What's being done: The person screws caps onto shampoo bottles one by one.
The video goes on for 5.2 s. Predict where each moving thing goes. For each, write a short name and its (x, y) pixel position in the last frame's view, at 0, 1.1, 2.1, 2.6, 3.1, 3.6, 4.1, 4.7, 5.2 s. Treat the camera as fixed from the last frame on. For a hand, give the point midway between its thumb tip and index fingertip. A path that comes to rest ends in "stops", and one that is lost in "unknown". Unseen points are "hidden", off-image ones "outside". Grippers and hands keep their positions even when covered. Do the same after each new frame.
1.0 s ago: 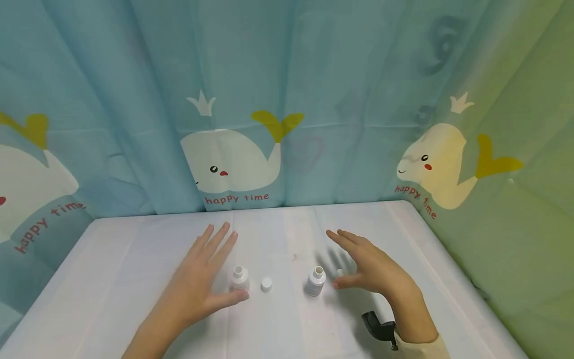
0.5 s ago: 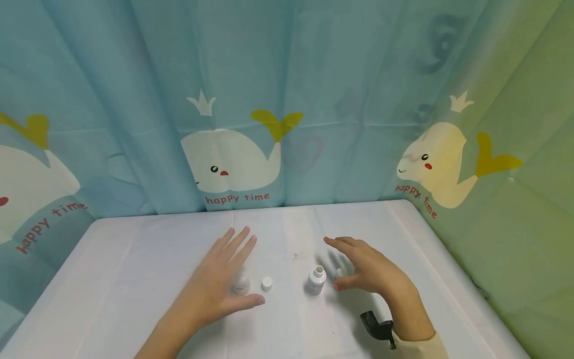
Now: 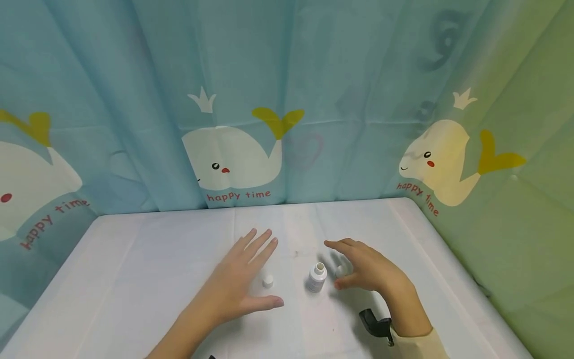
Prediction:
small white shampoo bottle: (317, 277) (317, 277) (317, 277) (318, 276) (318, 276) (316, 276) (306, 274) (300, 272) (298, 274)
small white bottle cap: (340, 269) (340, 269) (340, 269) (340, 269) (340, 272) (338, 266) (335, 262) (322, 254) (315, 256)
left hand: (280, 272) (307, 276) (317, 273) (319, 277) (321, 278) (319, 281) (311, 277) (304, 276) (305, 278)
right hand: (331, 266) (329, 274) (330, 277) (332, 279) (337, 280) (336, 272) (331, 268) (320, 259) (315, 259)

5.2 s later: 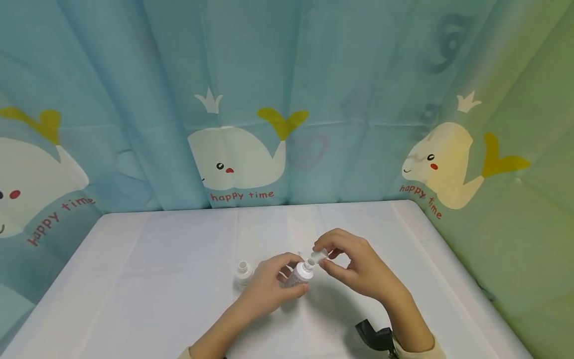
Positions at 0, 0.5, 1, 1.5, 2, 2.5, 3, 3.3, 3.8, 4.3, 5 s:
right hand: (319, 259) (316, 262) (314, 264) (311, 265) stops

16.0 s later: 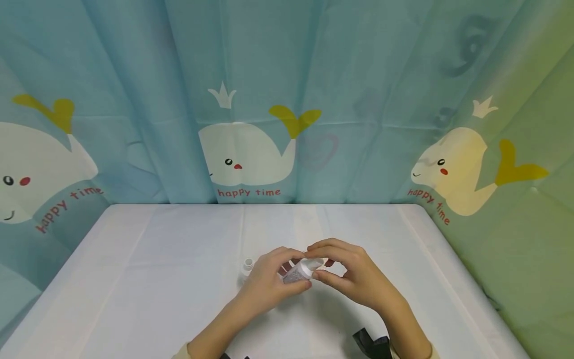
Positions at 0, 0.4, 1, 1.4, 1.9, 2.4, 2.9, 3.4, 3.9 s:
small white shampoo bottle: (299, 272) (300, 274) (300, 274) (300, 272) (305, 265) (325, 267) (335, 271) (335, 274) (336, 275)
small white bottle cap: (315, 263) (315, 263) (316, 264) (316, 261) (312, 253) (330, 255) (338, 260) (338, 265) (339, 265)
left hand: (311, 273) (311, 274) (312, 274) (312, 273) (312, 264) (330, 267) (337, 271) (338, 275) (319, 260)
right hand: (311, 268) (311, 269) (312, 269) (310, 267) (313, 263) (332, 267) (340, 270) (341, 271) (336, 257)

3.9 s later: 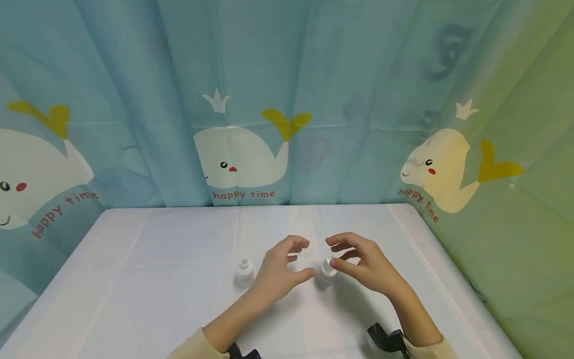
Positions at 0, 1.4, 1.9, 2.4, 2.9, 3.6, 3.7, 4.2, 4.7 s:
small white shampoo bottle: (245, 273) (245, 273) (246, 271) (246, 271) (248, 260) (259, 264) (259, 266) (260, 275) (260, 275)
small white bottle cap: (269, 277) (269, 277) (269, 277) (271, 279) (278, 265) (286, 255) (282, 258) (278, 265) (278, 264)
left hand: (312, 258) (245, 264) (248, 272) (249, 273) (252, 260) (263, 265) (263, 270) (269, 276) (268, 277)
right hand: (329, 254) (260, 275) (260, 286) (268, 285) (271, 270) (284, 260) (282, 263) (277, 268) (277, 266)

